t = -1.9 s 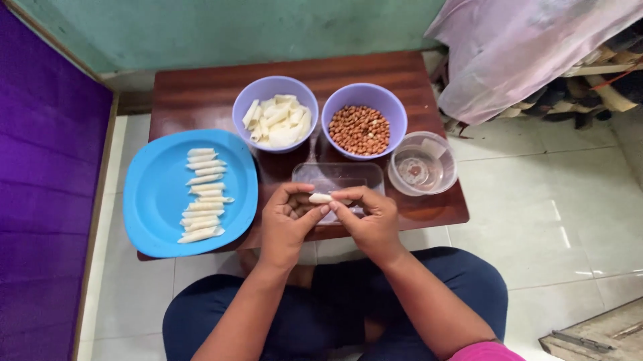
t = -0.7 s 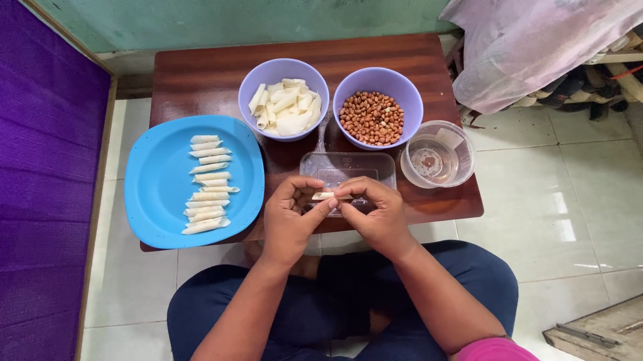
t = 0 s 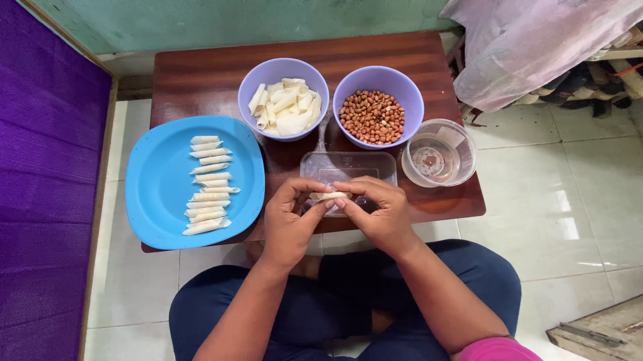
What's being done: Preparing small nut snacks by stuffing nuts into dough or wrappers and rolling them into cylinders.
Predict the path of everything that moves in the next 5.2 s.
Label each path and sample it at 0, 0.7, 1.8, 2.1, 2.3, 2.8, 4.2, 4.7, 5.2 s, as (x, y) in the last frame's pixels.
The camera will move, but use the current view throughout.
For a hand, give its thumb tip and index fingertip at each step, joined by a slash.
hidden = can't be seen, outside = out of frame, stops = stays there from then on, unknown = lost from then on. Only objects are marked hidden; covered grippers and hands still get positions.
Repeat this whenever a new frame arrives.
left hand: (335, 202)/(324, 190) (336, 206)/(322, 184) (334, 201)/(318, 186) (339, 206)/(322, 187) (341, 211)/(325, 191) (334, 207)/(323, 199) (332, 203)/(320, 201) stops
right hand: (337, 199)/(335, 189) (338, 198)/(337, 192) (340, 199)/(341, 197) (339, 201)/(343, 199) (338, 201)/(345, 201) (339, 198)/(344, 199) (328, 233)/(365, 170) (334, 223)/(349, 185) (336, 211)/(344, 190)

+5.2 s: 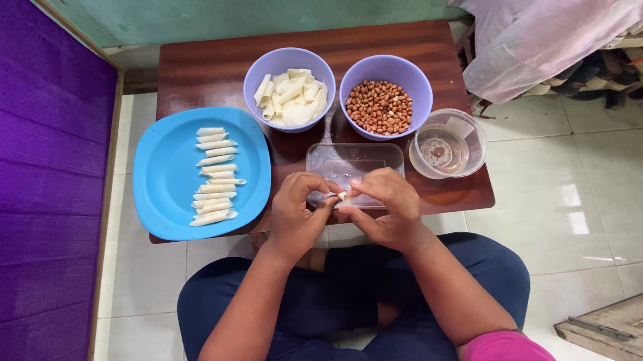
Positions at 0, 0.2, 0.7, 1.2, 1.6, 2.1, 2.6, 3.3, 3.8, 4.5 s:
left hand: (340, 195)/(325, 197) (339, 196)/(327, 195) (339, 197)/(331, 192) (339, 195)/(337, 186) (339, 196)/(331, 176) (335, 195)/(325, 169) (332, 195)/(321, 169) (335, 193)/(330, 176) (333, 193)/(329, 179) (339, 197)/(345, 192)
right hand: (340, 203)/(349, 182) (340, 199)/(345, 177) (341, 197)/(342, 177) (345, 190)/(346, 181) (345, 191)/(343, 184) (347, 194)/(346, 186) (357, 198)/(358, 183) (350, 203)/(351, 196) (350, 204)/(350, 198) (356, 196)/(356, 189)

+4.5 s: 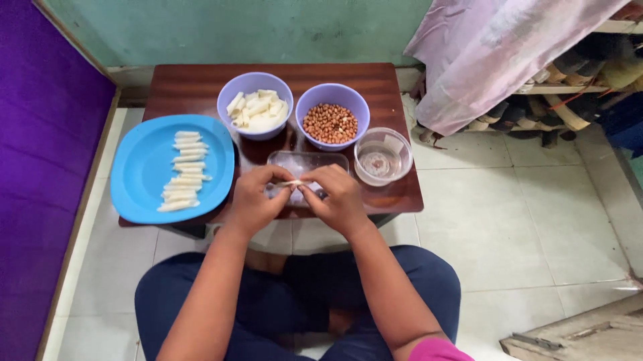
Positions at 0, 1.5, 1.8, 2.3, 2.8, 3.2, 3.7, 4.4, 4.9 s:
small white rolled wrapper: (292, 183) (331, 211) (354, 213) (350, 207) (343, 203) (342, 201) (344, 205) (336, 203) (328, 196)
left hand: (290, 189)/(293, 184) (339, 220)/(329, 207) (358, 220)/(352, 207) (348, 210)/(354, 197) (339, 214)/(344, 188) (340, 212)/(342, 188) (342, 215)/(343, 190) (333, 214)/(335, 196) (322, 206)/(326, 190)
right hand: (301, 187)/(301, 180) (342, 218)/(344, 214) (356, 217)/(360, 213) (354, 211)/(355, 208) (349, 212)/(347, 202) (348, 209)/(349, 200) (352, 211)/(350, 203) (349, 211)/(343, 201) (346, 204)/(341, 182)

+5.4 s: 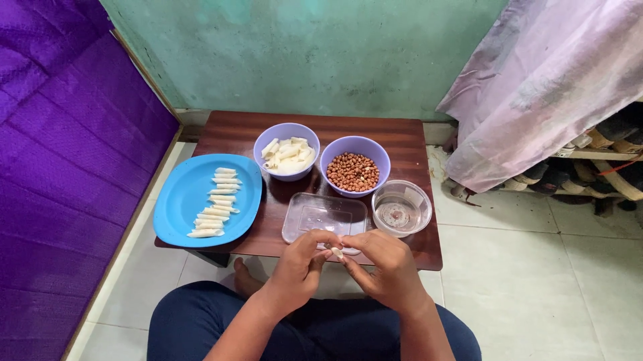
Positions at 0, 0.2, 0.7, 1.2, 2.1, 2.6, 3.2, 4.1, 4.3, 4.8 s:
small white rolled wrapper: (337, 252) (337, 252) (337, 252) (336, 252) (333, 245) (326, 236) (330, 236) (345, 232) (345, 229) (350, 237)
left hand: (320, 261)/(337, 239) (323, 260)/(336, 239) (331, 260)/(334, 239) (334, 260)/(333, 241) (330, 253)/(330, 234) (327, 243)/(324, 223) (336, 243)/(325, 230) (345, 226)/(347, 212) (345, 222)/(349, 210) (349, 235)/(351, 218)
right hand: (345, 261)/(342, 241) (344, 261)/(341, 241) (341, 258)/(340, 242) (343, 257)/(343, 250) (347, 262)/(337, 243) (341, 269)/(328, 231) (343, 262)/(341, 221) (352, 251)/(385, 220) (353, 245)/(376, 217) (355, 239)/(361, 216)

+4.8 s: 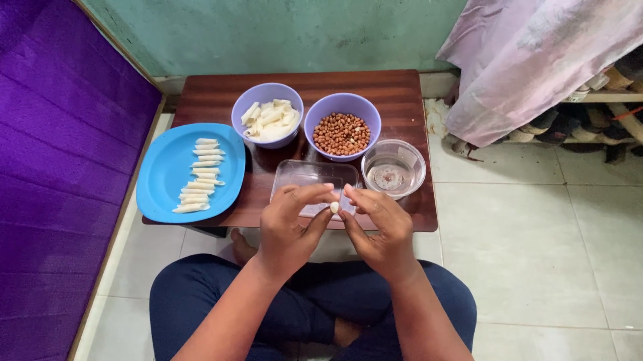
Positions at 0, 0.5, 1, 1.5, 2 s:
small white rolled wrapper: (335, 208) (336, 208) (345, 210) (347, 212) (343, 216)
left hand: (334, 205)/(333, 187) (337, 214)/(320, 181) (338, 218)/(329, 193) (337, 220)/(329, 190) (337, 216)/(341, 194)
right hand: (341, 208)/(345, 184) (341, 212)/(348, 190) (342, 210)/(344, 203) (342, 215)/(347, 202) (341, 215)/(344, 208)

